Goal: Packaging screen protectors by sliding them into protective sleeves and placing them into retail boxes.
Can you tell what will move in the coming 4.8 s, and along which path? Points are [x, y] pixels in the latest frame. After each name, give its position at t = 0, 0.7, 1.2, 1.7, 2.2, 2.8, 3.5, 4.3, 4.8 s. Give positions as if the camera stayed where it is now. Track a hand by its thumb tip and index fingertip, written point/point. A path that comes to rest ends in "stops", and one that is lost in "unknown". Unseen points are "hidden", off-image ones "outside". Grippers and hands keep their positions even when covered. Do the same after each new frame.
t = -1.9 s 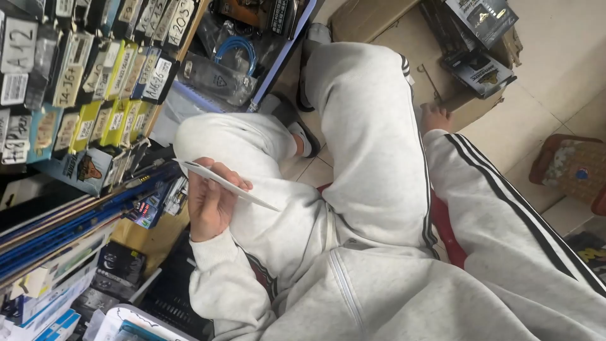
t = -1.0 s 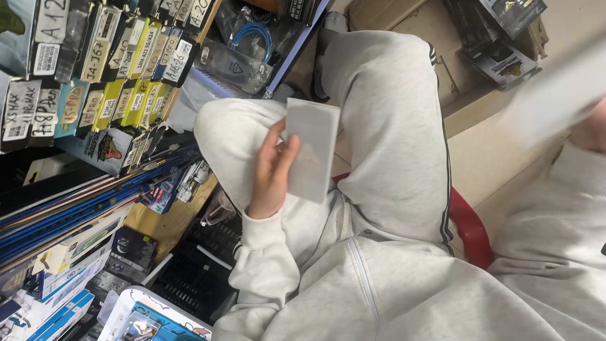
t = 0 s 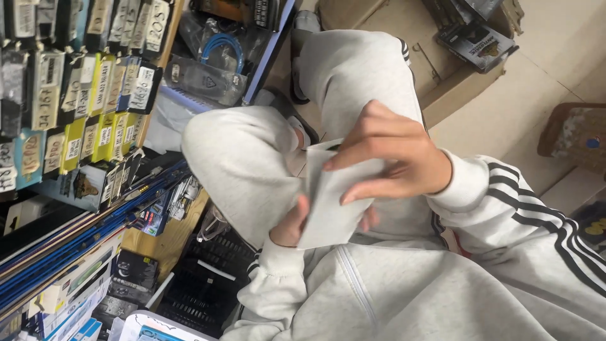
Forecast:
stack of white sleeved protectors: [339, 204] [237, 198] [258, 217] [219, 227] [150, 248] [106, 237] [105, 231] [82, 222] [125, 212]
anti-static box with 13 Pro label: [479, 45] [485, 42] [509, 39] outside [212, 135] [201, 152] [202, 148] [217, 158] [216, 167]
left hand: [300, 197]/[363, 182] [219, 225]/[233, 150] [237, 232]/[231, 161] [224, 254]/[196, 160] [136, 264]/[97, 214] [113, 219]/[53, 247] [123, 215]/[59, 239] [122, 187]/[18, 223] [145, 216]/[70, 216]
right hand: [339, 202]/[334, 168] [486, 61]/[498, 67] [518, 44]/[528, 47] [558, 12]/[535, 12] [233, 149]/[222, 144] [211, 162]/[214, 165] [215, 168]/[217, 164] [225, 172]/[224, 166] [220, 181]/[217, 175]

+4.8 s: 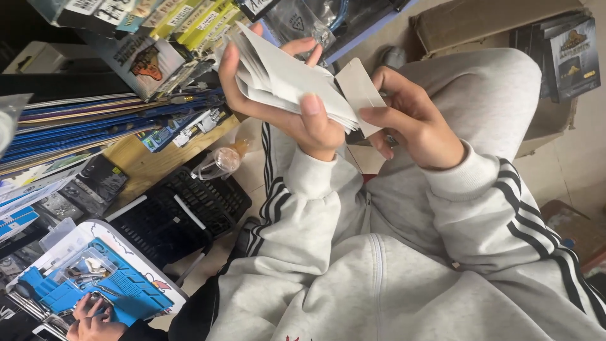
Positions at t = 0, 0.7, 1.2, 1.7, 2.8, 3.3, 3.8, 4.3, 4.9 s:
stack of white sleeved protectors: [289, 83] [322, 65] [347, 104] [348, 77] hidden hidden hidden hidden hidden
anti-static box with 13 Pro label: [362, 99] [376, 109] [391, 109] [387, 105] [382, 82] [381, 84] [382, 89] [380, 84] [366, 72]
left hand: [310, 99]/[229, 54] [367, 88]/[286, 34] [376, 137]/[293, 109] [383, 115]/[335, 49] [385, 125]/[355, 46] [382, 124]/[355, 47] [387, 129]/[359, 52] [388, 125]/[343, 49] [402, 131]/[341, 51]
right hand: [369, 114]/[371, 106] [382, 110]/[381, 101] [395, 112]/[372, 92] [394, 107]/[391, 95] [422, 68]/[420, 36] [420, 63]/[417, 46] [413, 75]/[404, 46] [516, 94]/[543, 44] [368, 125]/[393, 51]

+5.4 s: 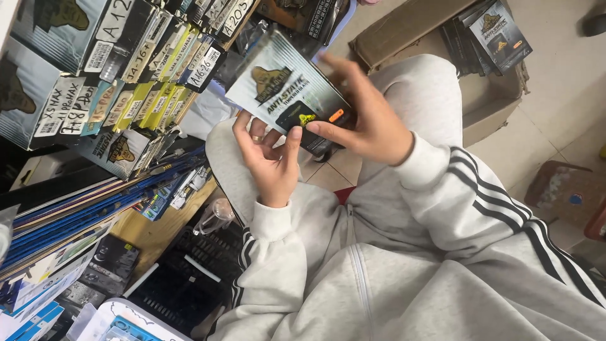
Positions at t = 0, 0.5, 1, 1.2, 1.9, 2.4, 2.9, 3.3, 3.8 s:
anti-static box with 13 Pro label: [292, 95] [344, 55] [561, 31] [566, 27] hidden hidden hidden hidden hidden
flat anti-static retail packet: [499, 36] [499, 36] [499, 36] [499, 36] [476, 37] hidden hidden hidden hidden
anti-static box with shiny gorilla logo: [116, 150] [116, 150] [116, 150] [116, 150] [116, 150] [111, 145] [106, 141] [103, 137] [103, 134]
left hand: [299, 133]/[252, 106] [324, 149]/[299, 112] [326, 132]/[320, 110] [336, 136]/[329, 116] [299, 174]/[294, 165] [137, 180]/[106, 185] [165, 133]/[116, 131] [170, 131]/[120, 124] [163, 134]/[109, 126]
right hand: [312, 127]/[322, 57] [369, 123]/[386, 20] [536, 43]/[576, 11] [542, 36]/[573, 14] [477, 59]/[508, 27] [427, 137]/[440, 103] [449, 181]/[442, 163] [450, 212]/[445, 208] [457, 202]/[459, 208]

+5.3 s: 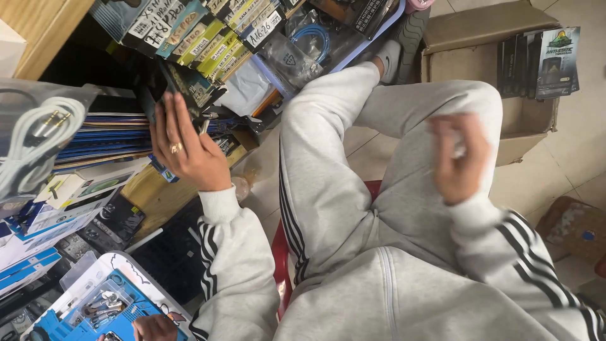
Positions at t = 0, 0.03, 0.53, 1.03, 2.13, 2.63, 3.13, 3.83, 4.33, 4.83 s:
anti-static box with shiny gorilla logo: [169, 95] [168, 97] [330, 141] [463, 113] [569, 136] [516, 128] hidden hidden [515, 118] hidden
neat stack of white sleeves: hidden hidden hidden hidden [372, 159] [376, 165] [389, 161] [378, 138] [376, 149] [364, 140]
left hand: [201, 122]/[179, 92] [198, 126]/[177, 98] [323, 204]/[328, 203] [366, 146]/[389, 118] [350, 118]/[372, 127] [364, 119]/[384, 129] [370, 117]/[375, 130] [372, 132]/[387, 137] [398, 145]/[386, 135] [379, 140]/[384, 131]
right hand: [441, 121]/[431, 125] [421, 122]/[412, 126] [383, 170]/[343, 148] [464, 133]/[455, 86] [556, 167]/[554, 126] [527, 139]/[515, 139] [488, 119]/[479, 105] [383, 137]/[395, 106] [398, 126]/[405, 103] [405, 118]/[413, 104]

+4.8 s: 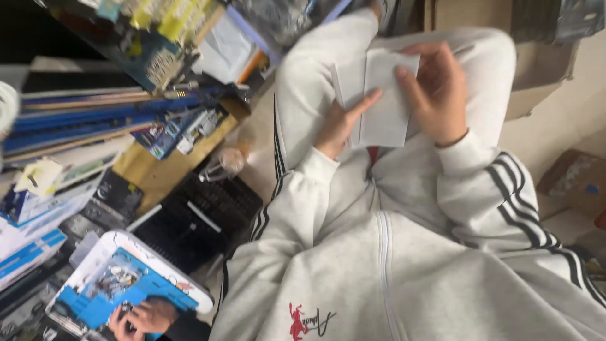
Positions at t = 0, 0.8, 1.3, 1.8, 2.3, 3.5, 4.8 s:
neat stack of white sleeves: [358, 102] [361, 91] [366, 123] [375, 105] [373, 113] [380, 139] [380, 135]
single translucent white sleeve: [388, 99] [415, 67] [400, 83] [395, 105] [399, 106] [388, 115] [382, 111]
black Super X Glass protector: hidden hidden hidden hidden [428, 45] [417, 55] [409, 45]
left hand: [373, 101]/[379, 92] [363, 84]/[350, 67] [373, 95]/[383, 80] [399, 117]/[391, 114] [398, 114]/[396, 112] [387, 109]/[393, 110] [381, 101]/[387, 102]
right hand: [400, 72]/[408, 55] [454, 46]/[464, 23] [423, 55]/[431, 34] [417, 60]/[417, 72] [445, 43]/[441, 38] [438, 44]/[459, 2] [415, 63]/[407, 25]

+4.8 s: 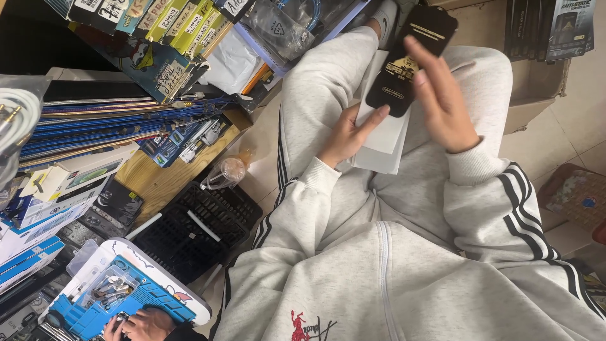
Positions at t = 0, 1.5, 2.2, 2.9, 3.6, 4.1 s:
single translucent white sleeve: [383, 123] [384, 120] [387, 127] [378, 119] [385, 124] [371, 112]
black Super X Glass protector: [411, 62] [412, 56] [419, 69] [399, 51] [409, 61] [380, 47]
left hand: [382, 114]/[388, 115] [385, 111]/[387, 122] [389, 120]/[393, 122] [376, 107]/[383, 108] [384, 113]/[388, 115] [369, 101]/[375, 98]
right hand: [417, 79]/[409, 43] [387, 112]/[374, 103] [439, 66]/[457, 18] [394, 105]/[379, 98] [431, 68]/[451, 23] [393, 104]/[380, 94]

